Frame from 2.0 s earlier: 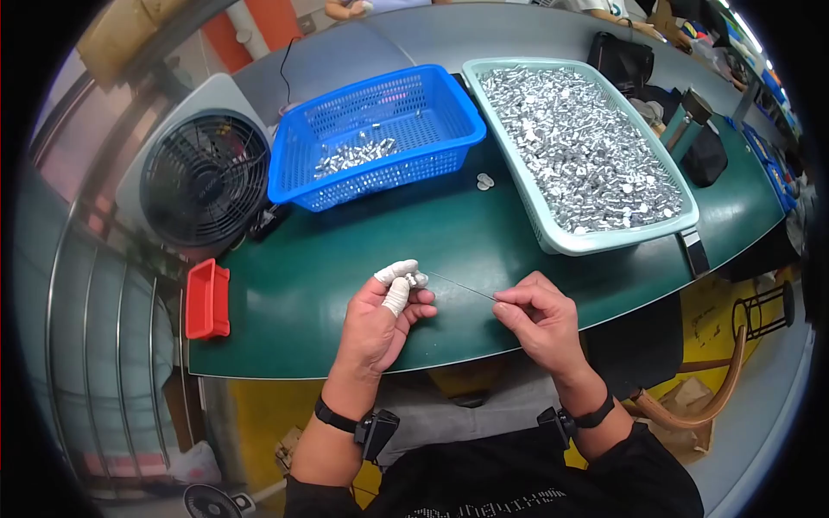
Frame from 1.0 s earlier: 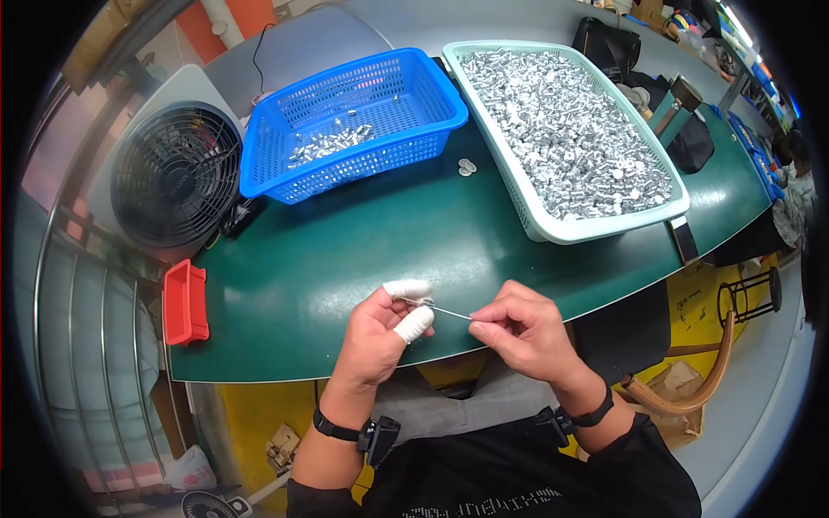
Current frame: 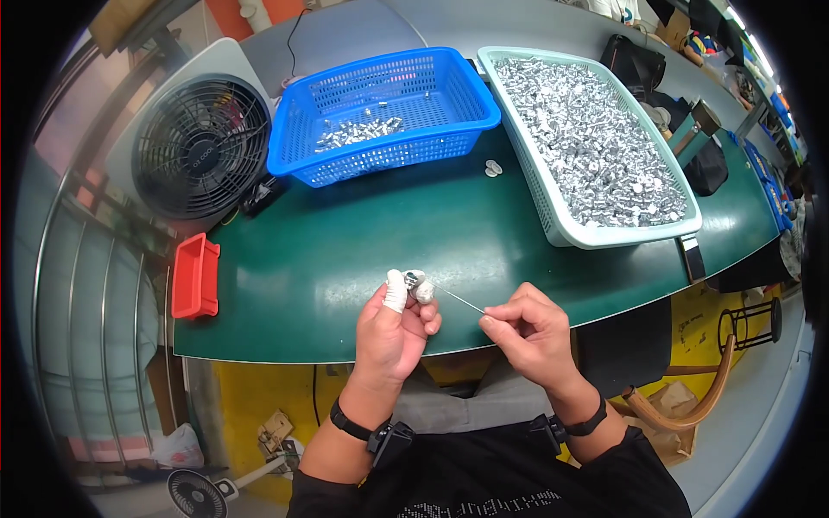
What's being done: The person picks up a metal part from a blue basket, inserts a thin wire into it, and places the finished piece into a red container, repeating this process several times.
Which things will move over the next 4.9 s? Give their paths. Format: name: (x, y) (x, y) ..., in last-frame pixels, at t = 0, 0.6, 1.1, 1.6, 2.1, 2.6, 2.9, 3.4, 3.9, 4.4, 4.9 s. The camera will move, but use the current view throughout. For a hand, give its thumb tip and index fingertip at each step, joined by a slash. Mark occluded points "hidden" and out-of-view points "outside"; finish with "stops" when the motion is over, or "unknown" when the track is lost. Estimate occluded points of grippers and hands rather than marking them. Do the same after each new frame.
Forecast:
thin metal needle tool: (462, 300) (451, 304) (464, 301) (481, 295) (470, 309) (452, 321) (453, 316) (469, 317) (475, 311) (499, 272) (500, 273)
small silver metal part: (411, 280) (411, 285) (444, 282) (487, 280) (465, 306) (406, 293) (417, 291) (461, 296) (463, 289) hidden hidden
left hand: (395, 278)/(418, 280) (389, 277)/(420, 287) (425, 271)/(449, 280) (475, 272)/(484, 283) (449, 294)/(459, 302) (390, 290)/(408, 284) (397, 287)/(420, 282) (457, 301)/(457, 285) (459, 295)/(457, 280) (412, 273)/(410, 262) (406, 264)/(411, 255)
right hand: (488, 324)/(490, 317) (477, 330)/(477, 327) (494, 320)/(495, 319) (529, 296)/(534, 294) (512, 313)/(513, 312) (486, 346)/(489, 342) (487, 339)/(490, 335) (518, 333)/(514, 333) (521, 331)/(517, 327) (534, 303)/(535, 299) (546, 297)/(548, 293)

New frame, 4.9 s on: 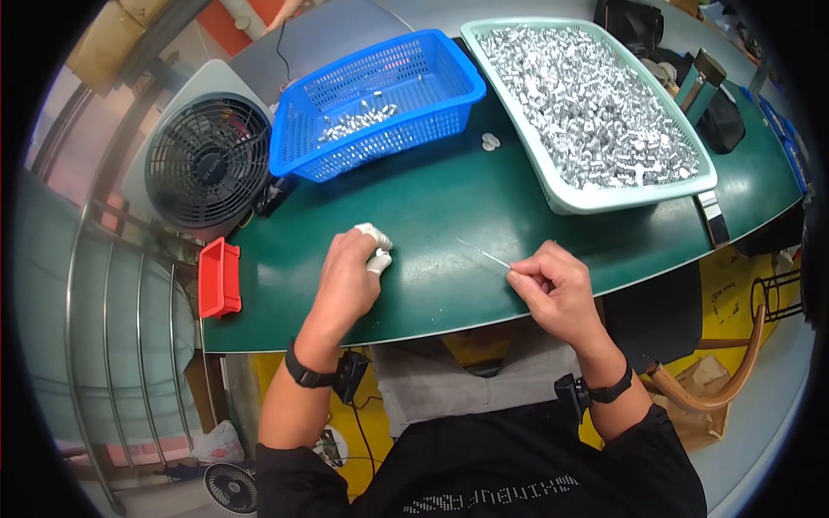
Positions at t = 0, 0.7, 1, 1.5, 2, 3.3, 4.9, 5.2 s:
thin metal needle tool: (486, 254) (492, 258) (550, 237) (545, 246) (544, 239) stops
small red plastic bin: (219, 278) (219, 278) (219, 278) (216, 287) (427, 144) (584, 79) (556, 98) (551, 79)
batch of silver metal parts: hidden hidden hidden hidden hidden hidden (566, 78) (552, 62)
left hand: (380, 252)/(382, 244) (271, 139)/(258, 136) (177, 283)/(164, 278) (199, 313)/(196, 317) (452, 128)/(448, 117) (677, 76)/(606, 59) (566, 46)/(535, 64) (537, 31)/(544, 60)
right hand: (517, 275)/(519, 271) (504, 293)/(509, 288) (530, 287)/(535, 281) (608, 278)/(609, 262) (708, 149)/(709, 115) (652, 102)/(647, 85) outside/(561, 30) outside/(590, 9)

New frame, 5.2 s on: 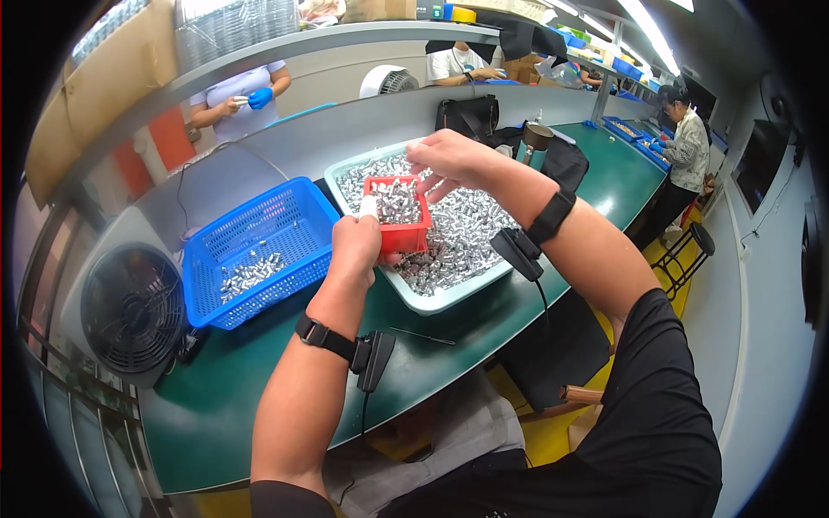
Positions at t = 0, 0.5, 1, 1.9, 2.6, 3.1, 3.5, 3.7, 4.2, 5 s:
thin metal needle tool: (424, 335) (424, 335) (424, 335) (432, 344) (387, 369) (358, 389) (358, 395) (356, 397) (382, 391) (364, 388)
small red plastic bin: (396, 215) (337, 273) (200, 436) (194, 420) stops
small silver metal part: hidden hidden hidden hidden (280, 397) (287, 387) (298, 386) (297, 390) hidden hidden
batch of silver metal parts: (395, 202) (335, 267) (195, 434) (190, 419) stops
left hand: (374, 208)/(382, 223) (279, 299)/(299, 300) (172, 457)/(184, 455) (177, 454)/(167, 442) (278, 403)/(278, 389) (286, 396)/(286, 381) (296, 394)/(295, 382) (296, 398)/(295, 386) (302, 422)/(306, 414) (301, 393)/(302, 389)
right hand: (404, 152)/(411, 172) (425, 220)/(428, 221) (376, 415)/(363, 403) (404, 391)/(402, 389) (365, 391)/(361, 386) (345, 391)/(338, 387) (347, 393)/(343, 390) (347, 397)/(344, 394) (331, 427)/(328, 424) (343, 399)/(344, 400)

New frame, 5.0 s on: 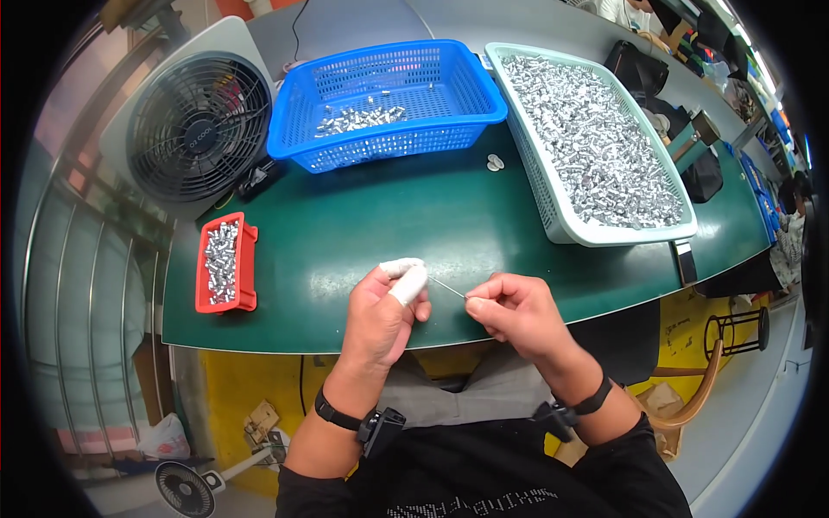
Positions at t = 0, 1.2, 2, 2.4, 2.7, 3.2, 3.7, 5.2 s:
thin metal needle tool: (447, 287) (443, 287) (464, 279) (449, 293) (459, 288) (462, 294) (455, 289) (495, 262)
small silver metal part: hidden (426, 276) (393, 258) (403, 266) (427, 269) (431, 272) (424, 269) (429, 264)
left hand: (415, 273)/(417, 268) (413, 270)/(427, 277) (381, 259)/(390, 249) (389, 269)/(405, 257) (413, 271)/(423, 258) (422, 276)/(425, 262) (421, 275)/(423, 263) (419, 278)/(429, 251)
right hand: (474, 303)/(474, 305) (464, 303)/(465, 303) (493, 302)/(494, 301) (474, 315)/(476, 314) (485, 310)/(486, 309) (487, 314)/(487, 317) (480, 309)/(479, 311) (524, 290)/(523, 285)

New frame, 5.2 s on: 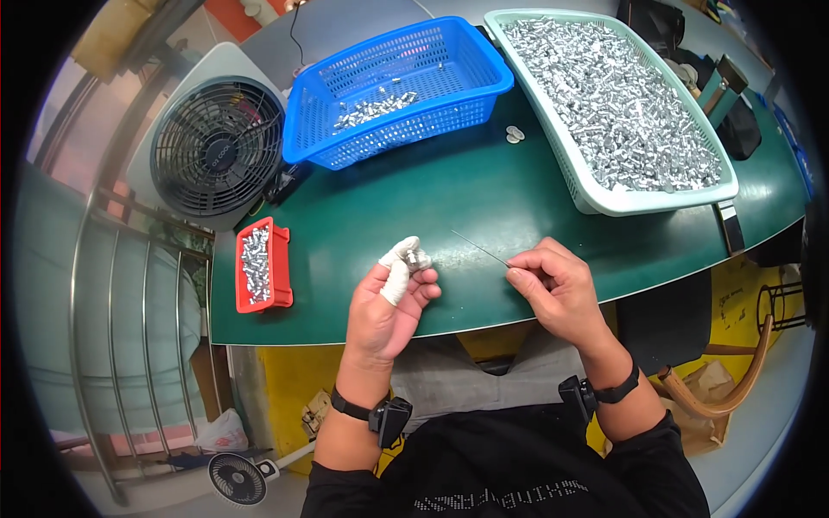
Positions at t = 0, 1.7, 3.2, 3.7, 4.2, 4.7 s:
thin metal needle tool: (481, 249) (464, 251) (496, 257) (479, 273) (443, 287) (458, 281)
left hand: (403, 272)/(412, 244) (395, 276)/(395, 255) (355, 115)/(353, 105) (241, 201)/(236, 191) (243, 261)/(241, 251) (244, 254)/(243, 247)
right hand: (514, 276)/(514, 271) (497, 277)/(497, 271) (535, 288)/(535, 281) (515, 300)/(514, 297) (490, 308)/(483, 301) (500, 302)/(493, 295)

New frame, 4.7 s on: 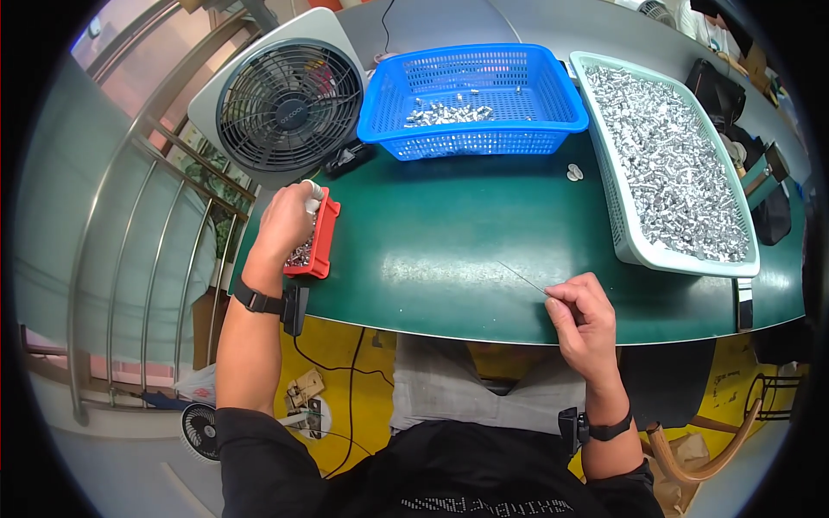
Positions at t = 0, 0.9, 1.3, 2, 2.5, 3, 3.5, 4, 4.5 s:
thin metal needle tool: (523, 277) (531, 268) (535, 259) (508, 284) (504, 291) stops
small silver metal part: hidden hidden (476, 254) (472, 256) (469, 265) (485, 277) (497, 273) (461, 261) (480, 275)
left hand: (312, 204)/(312, 198) (448, 260)/(446, 245) (480, 266)/(476, 250) (460, 258)/(475, 246) (458, 264)/(477, 255) (474, 271)/(488, 273) (489, 270)/(492, 270) (444, 254)/(470, 260) (467, 264)/(488, 281)
right hand: (555, 303)/(551, 295) (558, 291)/(559, 287) (557, 291)/(558, 284) (531, 313)/(532, 307) (529, 319)/(528, 315) stops

